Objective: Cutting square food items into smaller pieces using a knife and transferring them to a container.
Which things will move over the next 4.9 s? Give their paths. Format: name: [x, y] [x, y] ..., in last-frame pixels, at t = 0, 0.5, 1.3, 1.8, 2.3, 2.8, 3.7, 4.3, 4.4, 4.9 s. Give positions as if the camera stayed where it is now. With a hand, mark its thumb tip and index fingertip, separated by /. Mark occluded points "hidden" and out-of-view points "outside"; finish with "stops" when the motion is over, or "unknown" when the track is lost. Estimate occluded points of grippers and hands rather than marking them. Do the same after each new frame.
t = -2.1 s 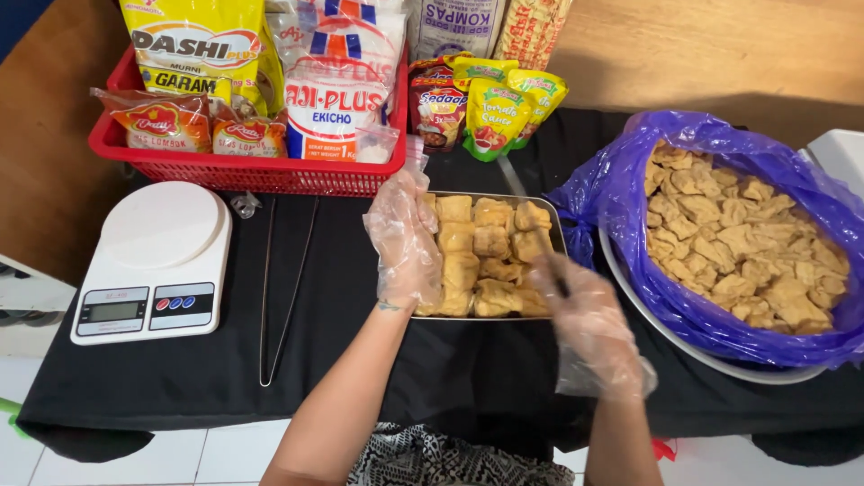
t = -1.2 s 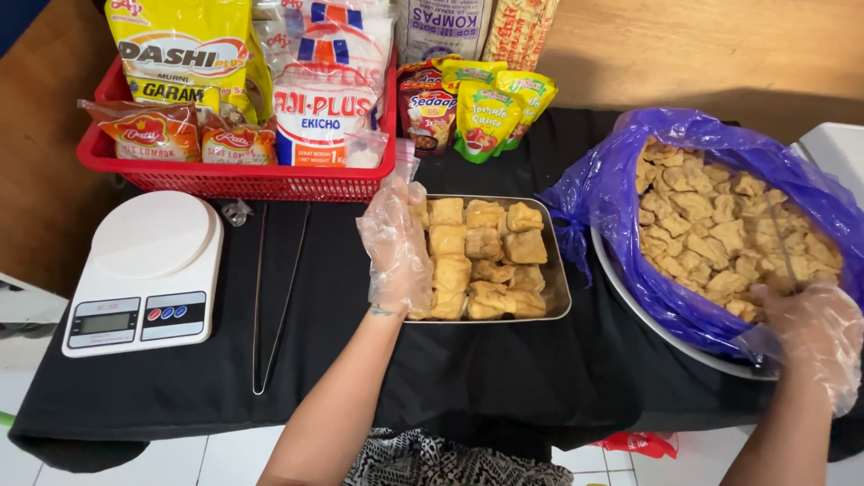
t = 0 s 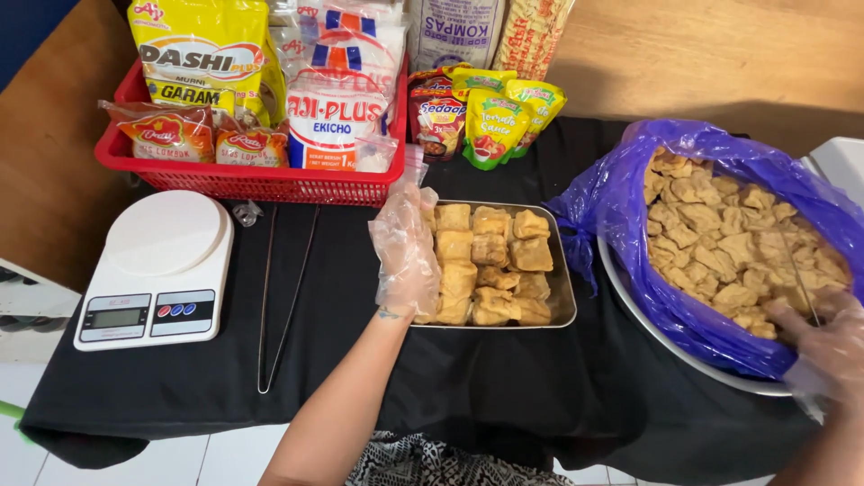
kitchen knife with black handle: [803, 290] [814, 295] [582, 188] [508, 206] [479, 216] [498, 207] [496, 188] [464, 224] [460, 223] [474, 223]
fried tofu cube: hidden hidden [524, 223] [459, 194] [439, 183] [471, 195] [487, 215] [460, 195] [454, 195] [450, 208]
left hand: [410, 192]/[407, 209] [410, 192]/[408, 211] [489, 237]/[494, 186] [463, 187]/[446, 172] [437, 175]/[422, 156] [476, 200]/[462, 170] [494, 203]/[492, 182] [472, 192]/[456, 165] [475, 202]/[449, 167] [428, 198]/[449, 164]
right hand: [769, 320]/[808, 295] [801, 356]/[816, 318] [539, 229]/[544, 219] [500, 232]/[513, 212] [491, 240]/[505, 207] [503, 237]/[519, 192] [478, 256]/[497, 209] [469, 269]/[472, 228] [471, 273]/[473, 224] [480, 254]/[482, 199]

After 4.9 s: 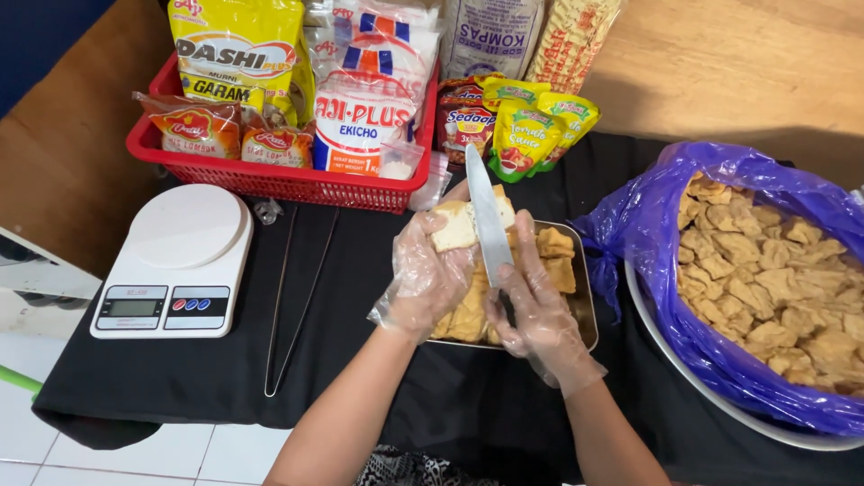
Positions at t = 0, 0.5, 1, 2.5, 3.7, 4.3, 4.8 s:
kitchen knife with black handle: [493, 240] [533, 225] [535, 225] [601, 228] [611, 226] [569, 269] [554, 273]
fried tofu cube: [468, 223] [484, 214] [485, 214] [522, 231] [553, 233] [565, 308] [555, 312]
left hand: [447, 211]/[470, 177] [461, 210]/[483, 179] [462, 210]/[484, 177] [495, 224]/[490, 199] [517, 236]/[527, 226] [373, 221]/[409, 203] [383, 222]/[401, 203]
right hand: [496, 274]/[502, 216] [541, 237]/[520, 296] [540, 244]/[531, 294] [556, 238]/[560, 240] [557, 246]/[566, 242] [574, 304]/[575, 291] [550, 303]/[557, 292]

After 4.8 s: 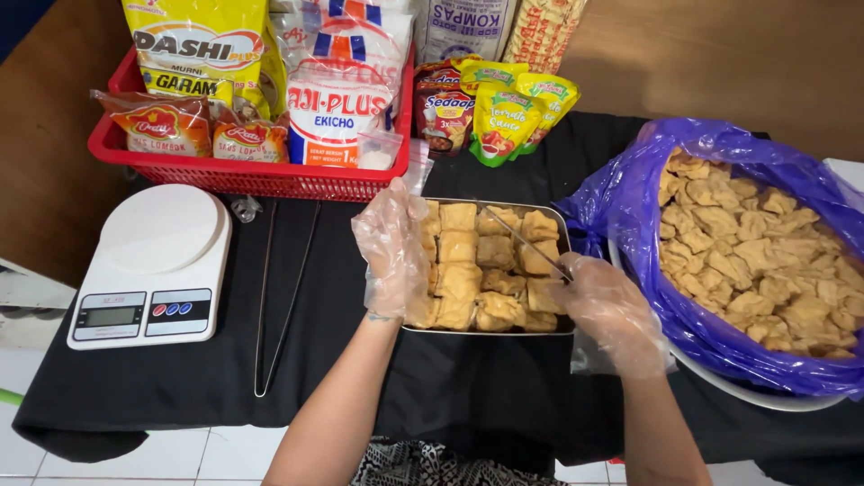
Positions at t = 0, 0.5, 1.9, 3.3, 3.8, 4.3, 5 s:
kitchen knife with black handle: [543, 255] [577, 241] [735, 193] [725, 200] [773, 193] [668, 176] [529, 244]
fried tofu cube: hidden hidden hidden hidden [757, 231] [586, 209] [465, 200]
left hand: [369, 212]/[385, 192] [376, 208]/[397, 201] [402, 190]/[413, 212] [402, 198]/[435, 208] [420, 179]/[430, 213] [481, 208]/[507, 208] [464, 196]/[459, 168]
right hand: [540, 286]/[546, 274] [584, 282]/[581, 278] [731, 242]/[709, 227] [721, 235]/[737, 235] [737, 237]/[750, 238] [607, 221]/[617, 212] [529, 283]/[519, 270]

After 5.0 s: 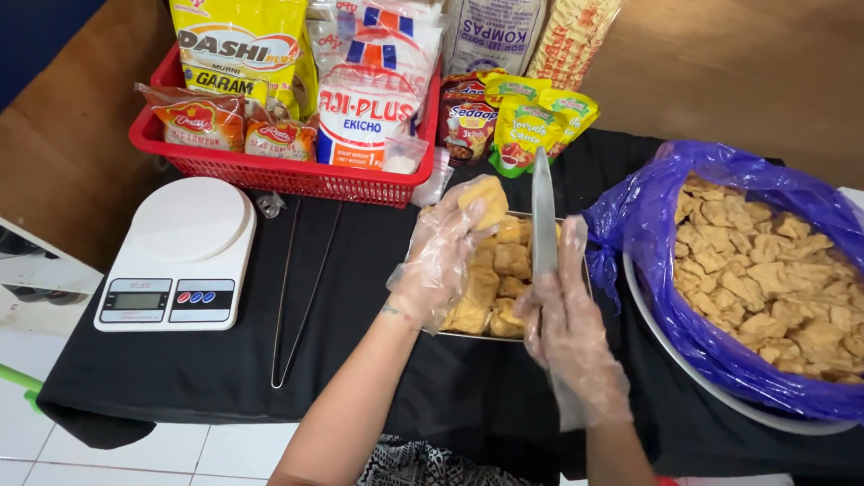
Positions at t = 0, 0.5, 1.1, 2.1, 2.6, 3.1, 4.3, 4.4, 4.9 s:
kitchen knife with black handle: [544, 250] [515, 277] [533, 248] [541, 218] [545, 219] [508, 267] [506, 285] stops
fried tofu cube: [483, 204] [483, 204] [510, 228] [513, 241] [525, 246] [512, 223] [489, 239] stops
left hand: [484, 200]/[479, 174] [479, 196]/[487, 178] [516, 220]/[515, 198] [524, 229]/[535, 213] [533, 243]/[543, 230] [493, 211]/[509, 191] [469, 210]/[517, 191] [462, 212]/[517, 190] [466, 230]/[510, 188]
right hand: [542, 288]/[533, 275] [518, 319]/[533, 271] [523, 289]/[539, 250] [530, 264]/[568, 220] [528, 282]/[553, 239] [504, 304]/[518, 250] [512, 318]/[522, 265] [513, 312]/[522, 261] [515, 308]/[526, 254]

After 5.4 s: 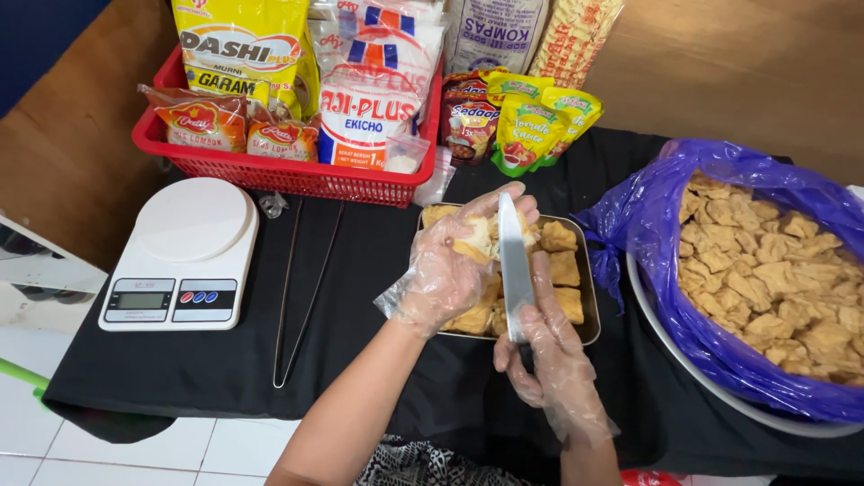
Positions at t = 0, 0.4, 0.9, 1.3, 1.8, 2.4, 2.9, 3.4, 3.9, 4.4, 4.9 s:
kitchen knife with black handle: [516, 281] [522, 277] [556, 233] [565, 229] [629, 219] [583, 220] [585, 221] [723, 212] [742, 211] [740, 199] [752, 209]
fried tofu cube: [487, 238] [493, 236] [511, 234] [519, 242] [577, 242] [556, 266] stops
left hand: [471, 231]/[515, 188] [477, 228]/[515, 182] [495, 240]/[520, 186] [522, 243]/[526, 190] [435, 189]/[442, 217] [435, 187]/[437, 217] [434, 187]/[438, 218] [437, 191]/[430, 220] stops
right hand: [527, 308]/[541, 255] [527, 303]/[528, 266] [486, 263]/[526, 218] [511, 242]/[537, 224] [588, 238]/[589, 222] [547, 263]/[557, 239] [552, 261]/[565, 244] [679, 236]/[689, 217] [725, 242]/[733, 198] [735, 215]/[737, 201] [740, 238]/[751, 232]

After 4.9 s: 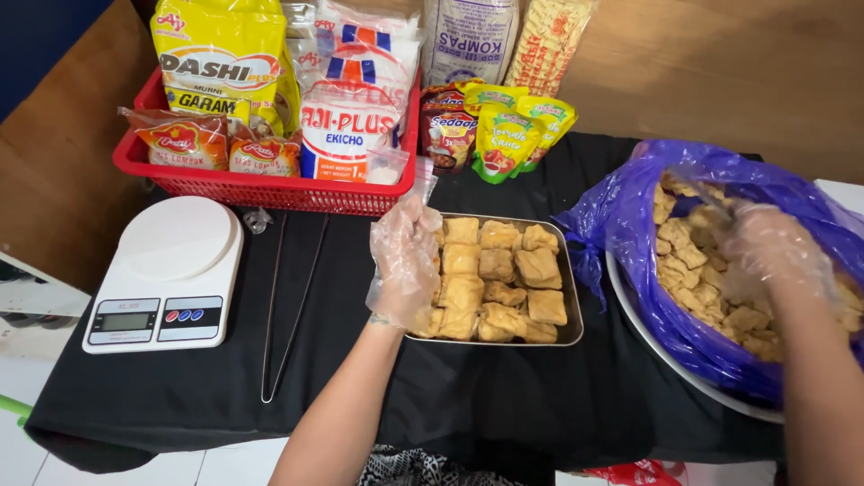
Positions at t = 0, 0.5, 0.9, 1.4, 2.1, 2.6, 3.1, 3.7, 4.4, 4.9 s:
kitchen knife with black handle: [722, 207] [714, 218] [744, 215] [767, 202] [547, 212] [551, 222] [561, 216] [599, 230] [521, 282] [515, 292]
fried tofu cube: hidden hidden hidden [729, 237] [494, 219] [497, 232] [500, 225] [470, 212] [481, 205] [493, 216]
left hand: [416, 200]/[410, 227] [413, 199]/[408, 227] [415, 198]/[414, 223] [407, 200]/[415, 229] [493, 235]/[476, 188] [495, 231]/[486, 199] [503, 233]/[491, 194] [474, 261]/[459, 227] [478, 204]/[476, 182] [493, 218]/[489, 188]
right hand: [712, 236]/[723, 229] [717, 237]/[715, 216] [733, 243]/[741, 225] [724, 234]/[752, 238] [494, 233]/[516, 217] [514, 242]/[521, 229] [511, 236]/[524, 222] [606, 205]/[578, 183] [559, 337]/[534, 302] [507, 349]/[524, 304]

